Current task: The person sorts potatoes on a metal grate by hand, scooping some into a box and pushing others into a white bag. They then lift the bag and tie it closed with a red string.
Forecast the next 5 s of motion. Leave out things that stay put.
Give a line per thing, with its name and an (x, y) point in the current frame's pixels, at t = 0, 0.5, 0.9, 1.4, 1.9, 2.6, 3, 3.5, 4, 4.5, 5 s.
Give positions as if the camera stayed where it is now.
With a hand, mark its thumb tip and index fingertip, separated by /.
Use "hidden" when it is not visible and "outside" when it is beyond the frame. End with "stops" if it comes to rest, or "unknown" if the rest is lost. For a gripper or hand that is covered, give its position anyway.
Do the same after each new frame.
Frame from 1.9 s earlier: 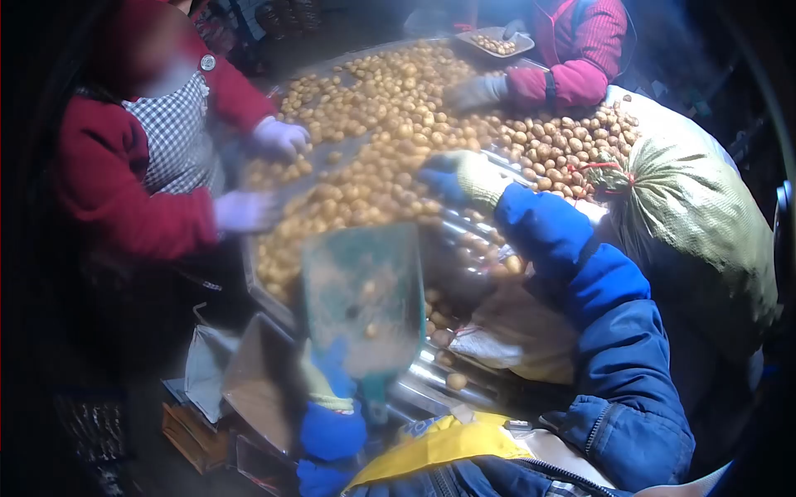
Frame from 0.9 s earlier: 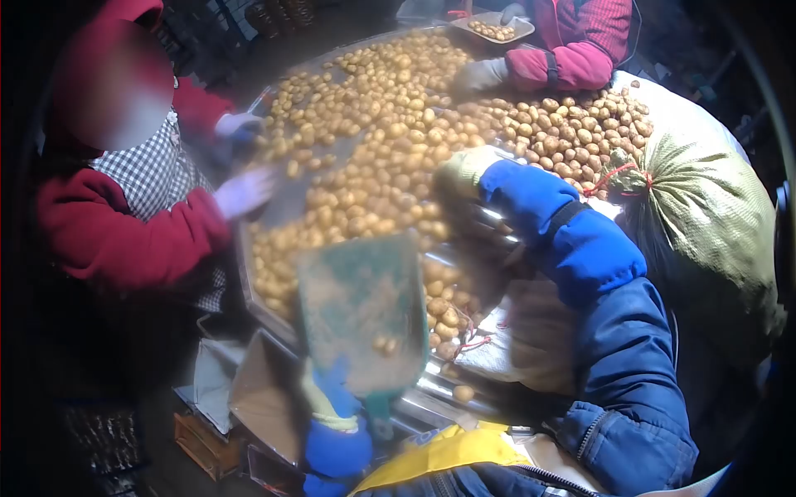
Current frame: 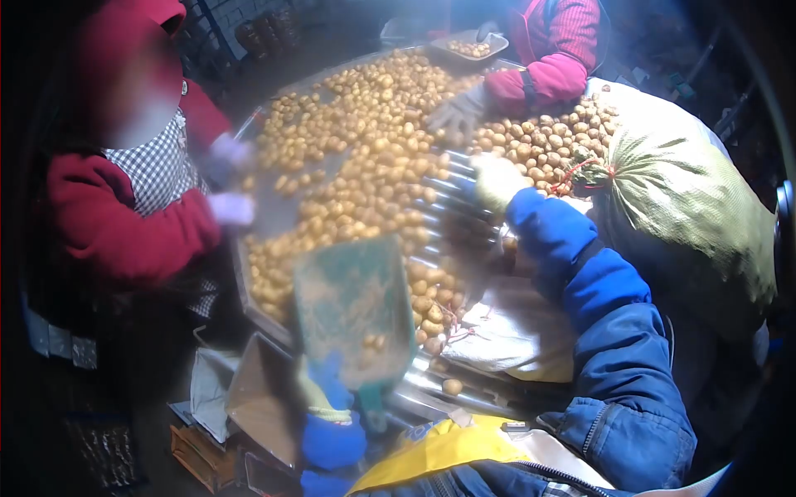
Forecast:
green plastic scoop: (354, 313) (356, 314) (351, 320) (353, 318) (352, 321) (353, 319) (345, 328) (303, 355) (363, 303) (361, 320) (362, 316)
left hand: (336, 355)/(326, 338) (334, 354)/(328, 336) (334, 361)/(325, 344) (339, 357)/(326, 339) (338, 360)/(326, 341) (335, 353)/(329, 344) (333, 359)/(331, 350) (319, 386)/(319, 374) (320, 346)/(329, 334) (335, 355)/(330, 343) (340, 356)/(333, 341)
right hand: (460, 181)/(471, 170) (488, 167)/(500, 140) (424, 236)/(425, 211) (455, 152)/(458, 142) (459, 151)/(464, 144) (393, 247)/(372, 247) (294, 336)/(288, 321) outside (360, 261)/(367, 226) (458, 265)/(455, 226) (396, 221)/(392, 190)

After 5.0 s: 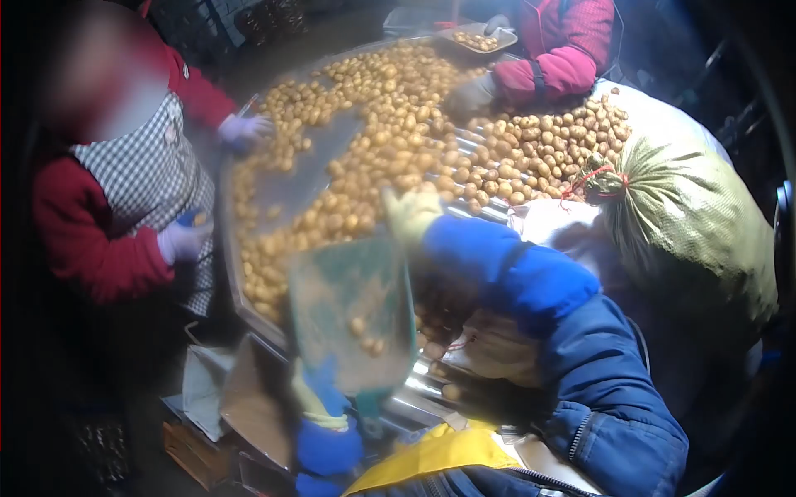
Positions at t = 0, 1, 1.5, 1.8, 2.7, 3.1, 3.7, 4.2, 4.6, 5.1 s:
green plastic scoop: (353, 316) (338, 301) (358, 315) (348, 313) stops
left hand: (329, 356)/(323, 340) (313, 344)/(305, 324) (339, 357)/(328, 339) (327, 353)/(317, 335) (325, 346)/(318, 329) (323, 346)/(317, 326) (319, 349)/(318, 329) (323, 347)/(319, 328) (323, 344)/(319, 326) (305, 346)/(315, 332)
right hand: (393, 218)/(390, 186) (417, 197)/(420, 186) (416, 239)/(419, 194) (403, 283)/(388, 253) (372, 223)/(363, 194) (424, 171)/(436, 156) (415, 243)/(400, 226) (405, 163)/(415, 165) (411, 172)/(416, 169) (383, 198)/(387, 195)

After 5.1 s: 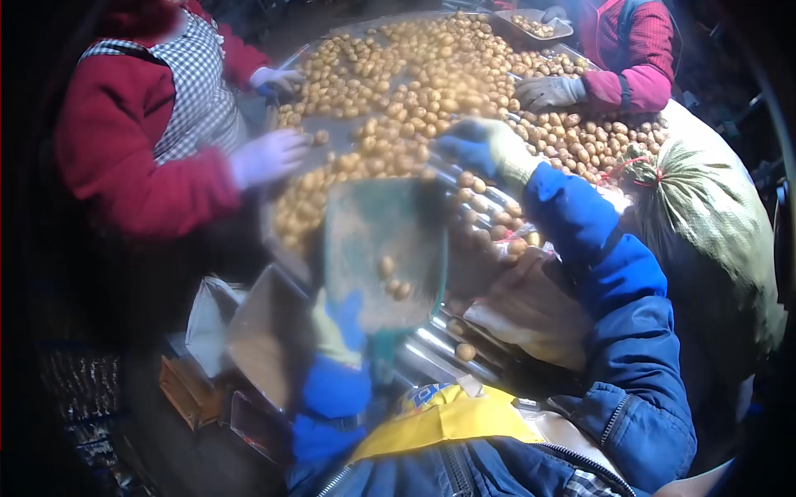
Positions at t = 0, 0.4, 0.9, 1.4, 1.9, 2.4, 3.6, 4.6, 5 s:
left hand: (336, 289)/(347, 276) (352, 289)/(356, 274) (350, 291)/(347, 277) (342, 293)/(346, 279) (352, 293)/(347, 276) (350, 291)/(344, 276) (348, 294)/(342, 276) (352, 297)/(353, 284) (353, 290)/(348, 275)
right hand: (448, 146)/(447, 146) (552, 145)/(566, 142) (461, 185)/(478, 158) (534, 155)/(551, 146) (443, 215)/(428, 190) (507, 122)/(516, 116) (557, 153)/(574, 140) (523, 172)/(537, 156) (476, 178)/(471, 163)

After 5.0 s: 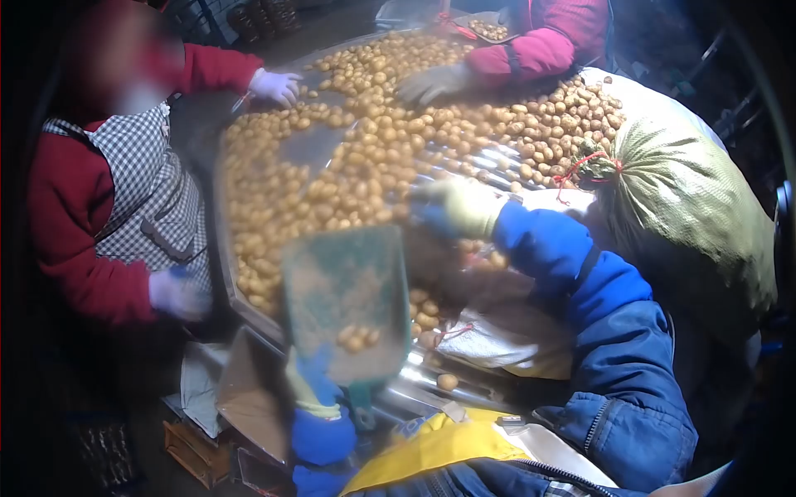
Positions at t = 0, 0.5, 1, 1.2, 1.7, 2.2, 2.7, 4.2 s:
left hand: (321, 347)/(314, 331) (330, 351)/(321, 331) (327, 353)/(317, 334) (326, 356)/(319, 337) (326, 352)/(319, 335) (298, 349)/(311, 336) (324, 353)/(316, 333) (320, 352)/(314, 336)
right hand: (419, 215)/(414, 199) (416, 235)/(407, 206) (506, 165)/(507, 157) (508, 168)/(509, 159) (500, 172)/(503, 164) (475, 164)/(468, 154) (437, 181)/(438, 163) (439, 149)/(449, 145)

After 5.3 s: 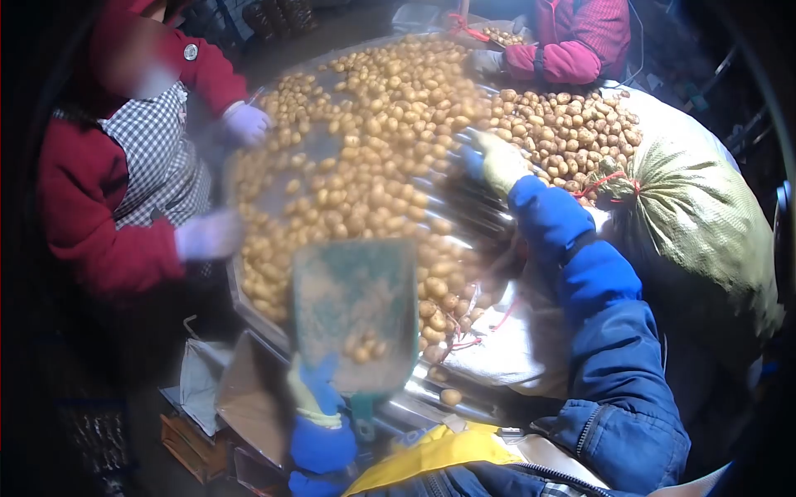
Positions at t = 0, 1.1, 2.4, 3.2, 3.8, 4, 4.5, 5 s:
left hand: (328, 355)/(321, 337) (329, 358)/(320, 338) (329, 354)/(323, 337) (332, 352)/(325, 336) (317, 348)/(328, 334) (303, 349)/(324, 332) (329, 352)/(324, 334) (309, 350)/(321, 335)
right hand: (464, 152)/(463, 144) (485, 173)/(486, 169) (381, 220)/(381, 206) (533, 140)/(551, 123) (475, 167)/(485, 142) (433, 213)/(441, 183) (517, 173)/(521, 165) (500, 160)/(501, 154)

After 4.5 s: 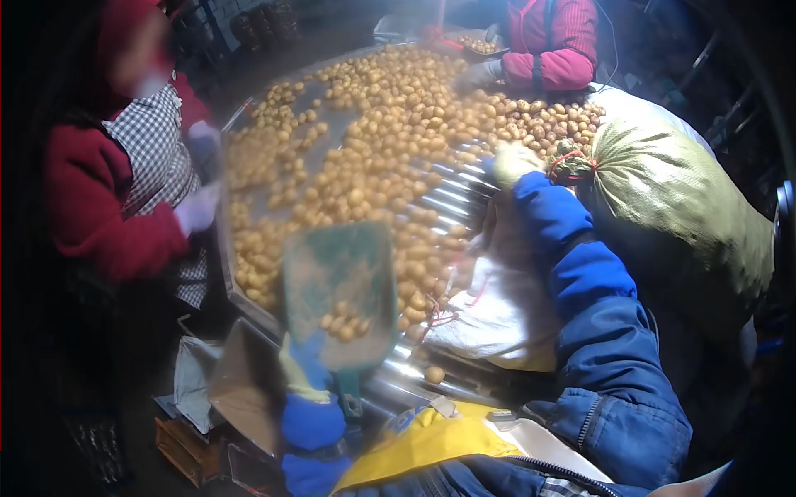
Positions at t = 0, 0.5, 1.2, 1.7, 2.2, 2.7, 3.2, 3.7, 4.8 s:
left hand: (316, 331)/(311, 316) (298, 332)/(309, 319) (309, 333)/(311, 318) (312, 333)/(307, 319) (316, 335)/(311, 316) (300, 330)/(312, 320) (292, 331)/(312, 321) (318, 333)/(313, 326) (296, 329)/(315, 318)
right hand: (485, 164)/(490, 157) (469, 153)/(471, 149) (428, 184)/(439, 179) (414, 165)/(418, 162) (389, 177)/(386, 175) (389, 169)/(407, 141) (424, 176)/(427, 168) (420, 194)/(426, 186) (512, 147)/(525, 140)

